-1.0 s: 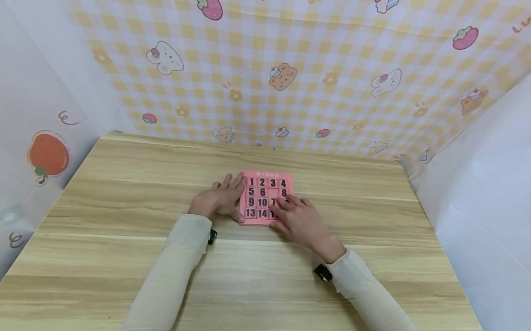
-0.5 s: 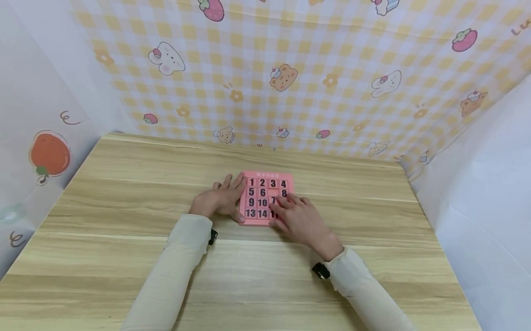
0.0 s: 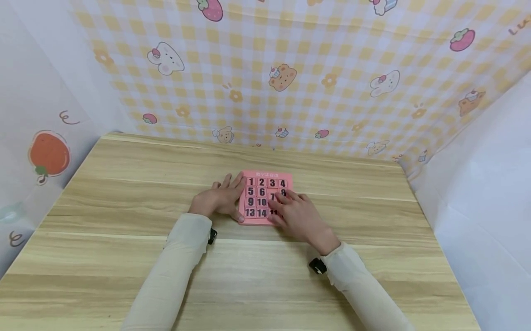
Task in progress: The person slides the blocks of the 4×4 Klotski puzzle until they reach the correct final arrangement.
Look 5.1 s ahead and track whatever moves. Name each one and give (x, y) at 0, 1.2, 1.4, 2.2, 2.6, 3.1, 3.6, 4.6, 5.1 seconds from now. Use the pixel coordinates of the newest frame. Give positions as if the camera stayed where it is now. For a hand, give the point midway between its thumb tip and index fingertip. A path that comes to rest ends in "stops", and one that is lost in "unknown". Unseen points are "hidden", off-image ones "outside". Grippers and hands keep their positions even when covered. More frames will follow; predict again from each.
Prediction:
right hand: (265, 210) (265, 204) (265, 206) (267, 223) (267, 229) (267, 228) (267, 225) (266, 216) (273, 216)

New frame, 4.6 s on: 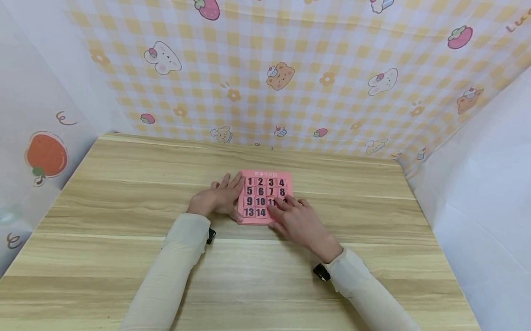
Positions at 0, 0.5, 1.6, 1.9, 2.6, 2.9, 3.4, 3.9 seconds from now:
pink number 15 tile: hidden hidden (284, 213) (284, 213) (281, 213) (278, 213) (274, 213) (273, 213)
right hand: (265, 216) (272, 215) (281, 226) (280, 227) (276, 227) (274, 227) (270, 227) (268, 227)

